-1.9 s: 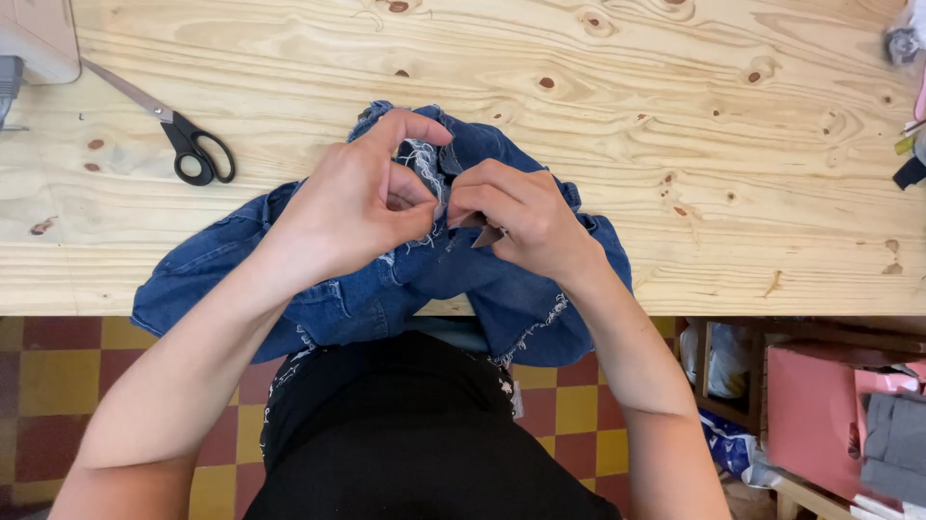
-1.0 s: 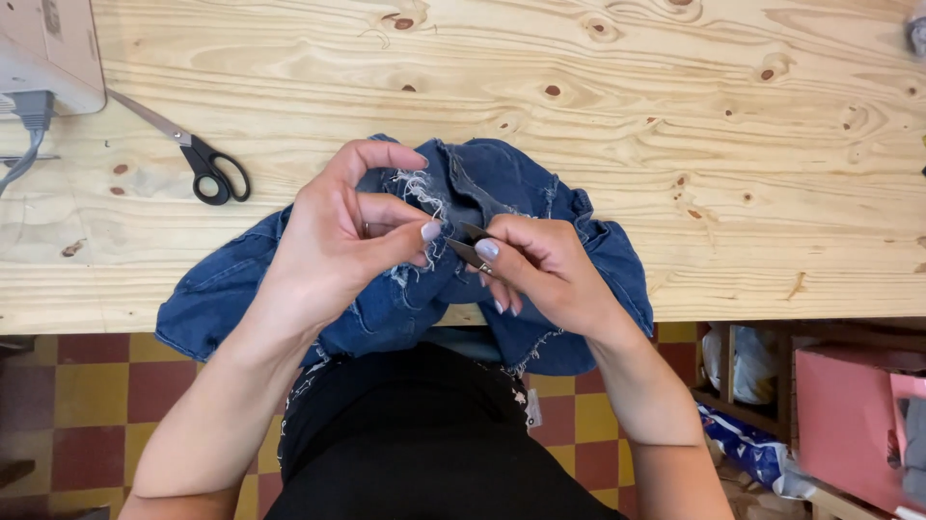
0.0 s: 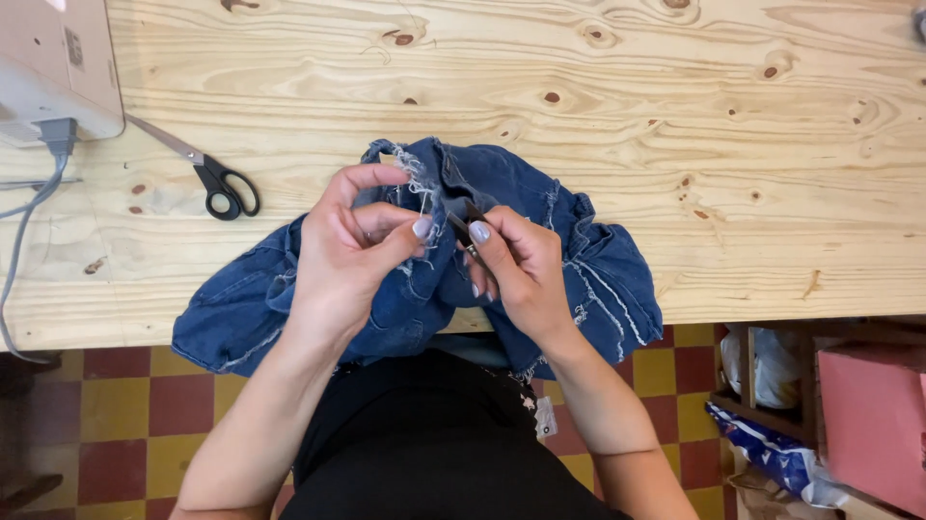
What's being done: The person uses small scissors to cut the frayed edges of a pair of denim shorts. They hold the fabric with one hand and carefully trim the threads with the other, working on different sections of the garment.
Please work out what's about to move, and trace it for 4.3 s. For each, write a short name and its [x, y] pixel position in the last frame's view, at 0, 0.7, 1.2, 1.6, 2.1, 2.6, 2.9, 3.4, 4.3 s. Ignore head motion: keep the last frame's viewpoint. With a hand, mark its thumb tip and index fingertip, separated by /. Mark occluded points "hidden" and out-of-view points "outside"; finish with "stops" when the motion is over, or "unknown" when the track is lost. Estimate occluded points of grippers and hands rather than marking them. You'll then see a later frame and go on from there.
small dark thread snips: [473, 235] [450, 244] [450, 239] [518, 192] [466, 246] [493, 220] [456, 211] [448, 231] [429, 205]
left hand: [428, 223]/[403, 180] [423, 226]/[386, 174] [421, 226]/[380, 168] [415, 237]/[383, 180] [395, 241]/[387, 201] [405, 241]/[373, 203] [408, 240]/[390, 206] [406, 230]/[386, 202] [341, 236]/[350, 219]
right hand: [473, 229]/[467, 259] [452, 219]/[439, 250] [451, 210]/[442, 247] [526, 163]/[498, 179] [407, 250]/[429, 228] [448, 222]/[456, 228] [418, 233]/[427, 236] [440, 202]/[439, 223] [391, 219]/[381, 218]

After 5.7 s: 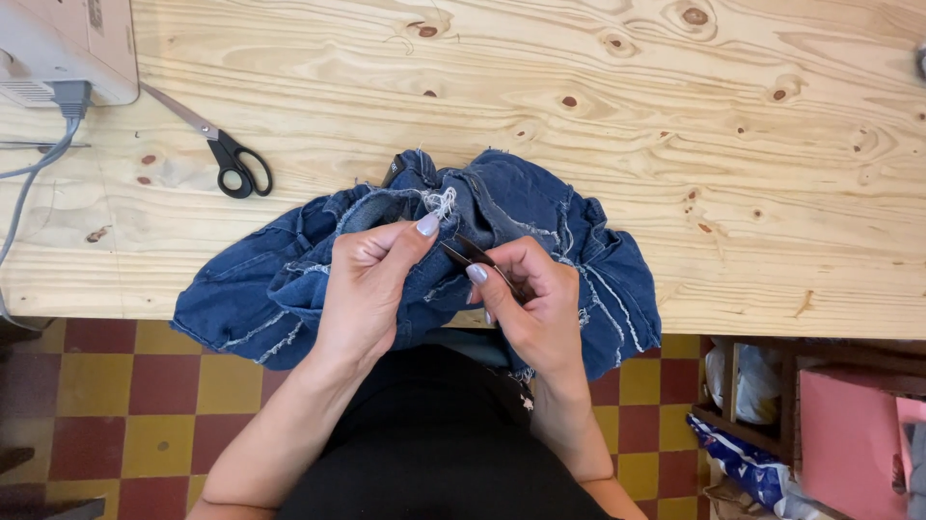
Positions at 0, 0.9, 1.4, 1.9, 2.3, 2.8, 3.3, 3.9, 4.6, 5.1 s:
small dark thread snips: [485, 267] [484, 264] [479, 257] [461, 269] [517, 250] [550, 207] [509, 261] [561, 213] [479, 254] [470, 251]
left hand: [427, 228]/[441, 235] [433, 226]/[446, 238] [433, 225]/[446, 239] [438, 222]/[447, 236] [433, 230]/[446, 236] [429, 227]/[447, 237] [431, 222]/[450, 232] [441, 208]/[459, 218] [439, 222]/[454, 229] [448, 227]/[460, 231]
right hand: [475, 269]/[475, 272] [480, 267]/[478, 273] [474, 260]/[476, 267] [456, 269]/[460, 278] [463, 253]/[498, 234] [492, 185]/[515, 197] [444, 239]/[458, 231] [524, 200]/[527, 216] [458, 252]/[463, 264] [458, 255]/[453, 269]

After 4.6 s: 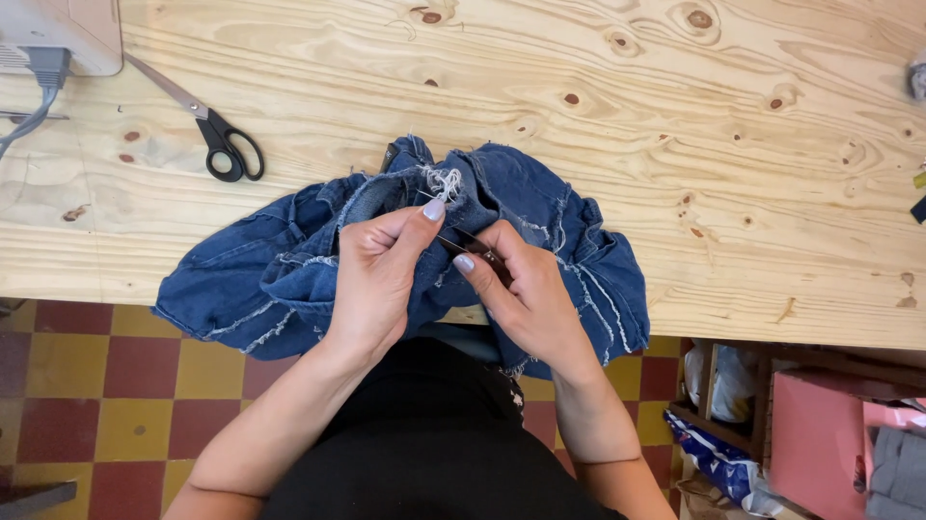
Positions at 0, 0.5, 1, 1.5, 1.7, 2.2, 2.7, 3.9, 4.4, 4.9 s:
blue denim shorts: [425, 264] [426, 265] [433, 265] [427, 265] [428, 264] [427, 267] [422, 261] [421, 250] [423, 244] [411, 240]
small dark thread snips: [485, 256] [475, 252] [520, 257] [541, 221] [623, 146] [470, 262] [594, 174] [498, 139] [513, 123] [460, 223]
left hand: [444, 220]/[459, 228] [451, 225]/[463, 230] [448, 221]/[462, 226] [441, 222]/[455, 227] [448, 209]/[405, 257] [456, 203]/[475, 216] [433, 201]/[443, 210] [365, 197]/[371, 203] [413, 231]/[413, 230] [394, 193]/[405, 218]
right hand: [463, 254]/[467, 266] [463, 256]/[457, 270] [463, 238]/[480, 226] [523, 184]/[524, 203] [614, 144]/[630, 89] [456, 220]/[454, 233] [569, 141]/[558, 138] [463, 131]/[456, 112] [475, 118]/[463, 93] [457, 229]/[448, 247]

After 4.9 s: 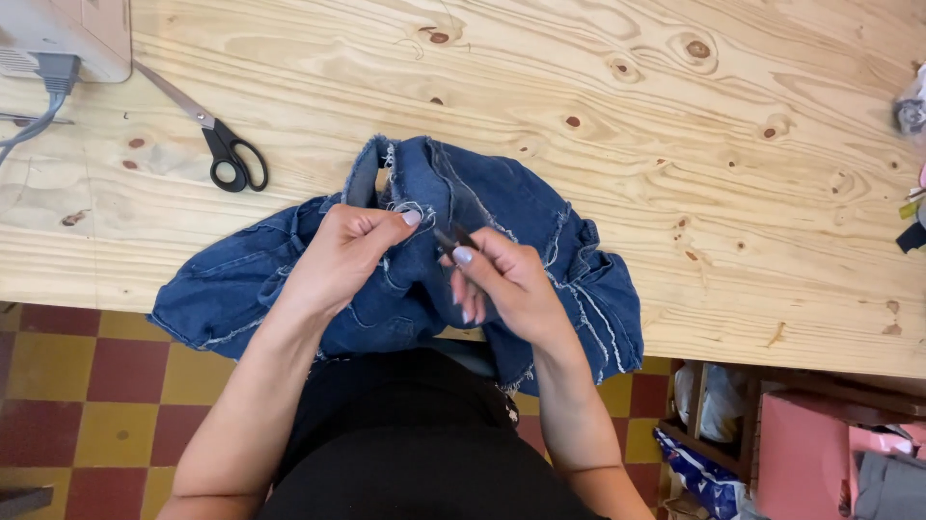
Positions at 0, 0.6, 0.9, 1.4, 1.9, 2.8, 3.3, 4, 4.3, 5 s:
blue denim shorts: [412, 260] [411, 264] [410, 267] [409, 266] [410, 269] [416, 273] [411, 275] [415, 272] [415, 272] [449, 277]
small dark thread snips: [463, 247] [456, 263] [454, 264] [449, 257] [461, 245] [512, 237] [456, 271] [475, 279] [488, 236] [505, 258]
left hand: [397, 214]/[407, 238] [417, 226]/[399, 277] [417, 229]/[390, 282] [414, 226]/[406, 267] [419, 225]/[428, 252] [415, 229]/[403, 280] [419, 228]/[411, 276] [413, 229]/[418, 268] [403, 228]/[414, 259] [415, 248]/[422, 283]
right hand: [460, 253]/[450, 270] [453, 268]/[443, 285] [450, 269]/[438, 288] [449, 260]/[434, 275] [462, 245]/[448, 261] [480, 205]/[487, 223] [429, 235]/[436, 249] [435, 239]/[436, 235] [478, 200]/[472, 200] [485, 267]/[478, 244]

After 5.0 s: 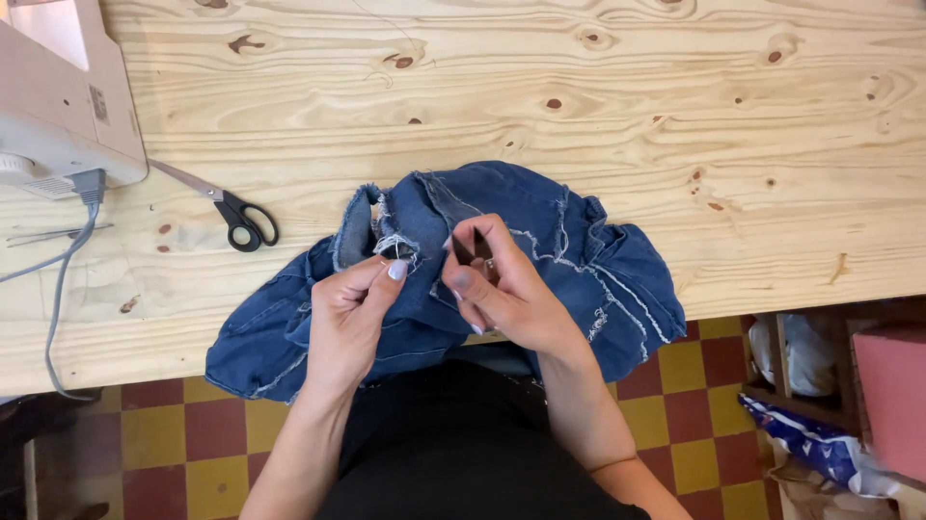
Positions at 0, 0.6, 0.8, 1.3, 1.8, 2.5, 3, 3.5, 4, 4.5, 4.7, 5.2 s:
blue denim shorts: [434, 286] [430, 288] [428, 289] [427, 291] [425, 291] [424, 292] [421, 295] [417, 297] [418, 294] [417, 296] [411, 294] [409, 291]
small dark thread snips: [475, 257] [450, 285] [449, 289] [447, 290] [445, 290] [453, 289] [452, 288] [446, 292] [447, 268] [467, 264] [444, 280] [660, 54]
left hand: [395, 266]/[409, 297] [389, 265]/[404, 297] [392, 267]/[407, 299] [392, 266]/[400, 313] [394, 264]/[399, 313] [396, 265]/[405, 310] [397, 267]/[405, 314] [398, 264]/[410, 304] [398, 263]/[413, 287] [404, 260]/[417, 293] [388, 258]/[401, 298] [393, 251]/[357, 302]
right hand: [455, 270]/[448, 249] [442, 297]/[445, 309] [441, 300]/[444, 312] [436, 301]/[440, 313] [438, 302]/[442, 314] [441, 300]/[447, 312] [440, 296]/[446, 311] [428, 299]/[437, 316] [436, 275]/[442, 292] [402, 280]/[428, 242] [406, 249]/[422, 262] [682, 75]/outside

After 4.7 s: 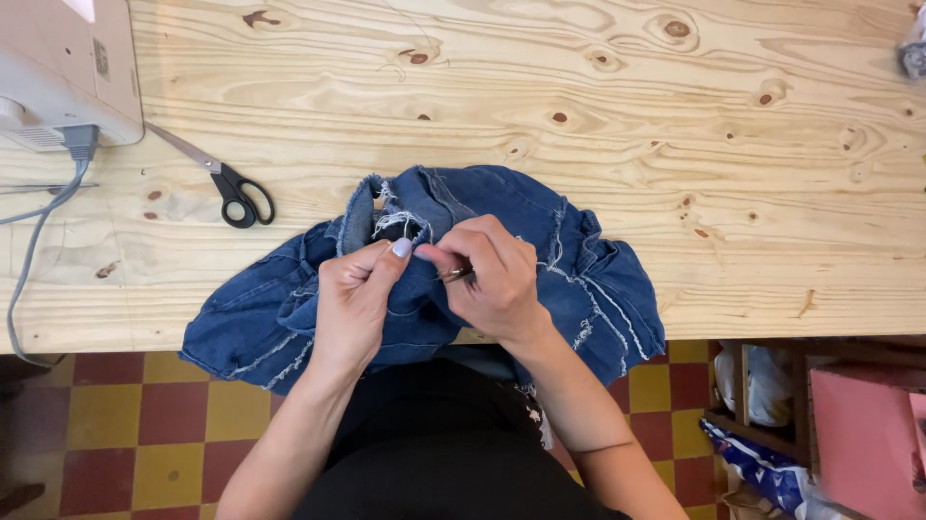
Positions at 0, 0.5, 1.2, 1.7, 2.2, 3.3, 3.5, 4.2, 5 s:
blue denim shorts: [422, 283] [423, 279] [426, 286] [403, 305] [433, 275] [468, 279] [468, 263] [451, 259] [455, 270]
small dark thread snips: [459, 272] [680, 80] [544, 174] [448, 241] [719, 182] [655, 218] [666, 227] [661, 210] [664, 228]
left hand: [401, 245]/[410, 287] [411, 237]/[370, 285] [378, 302]/[385, 319] [337, 251]/[344, 230] [334, 179]/[324, 162] [491, 270]/[494, 234] [427, 207]/[439, 155] [427, 186]/[460, 210] [485, 250]/[496, 218]
right hand: [424, 237]/[439, 251] [695, 103]/[733, 7] [432, 201]/[417, 177] [405, 269]/[409, 256] [648, 196]/[658, 181] [596, 218]/[606, 212] [598, 224]/[612, 218] [598, 210]/[608, 206] [603, 258]/[607, 252]

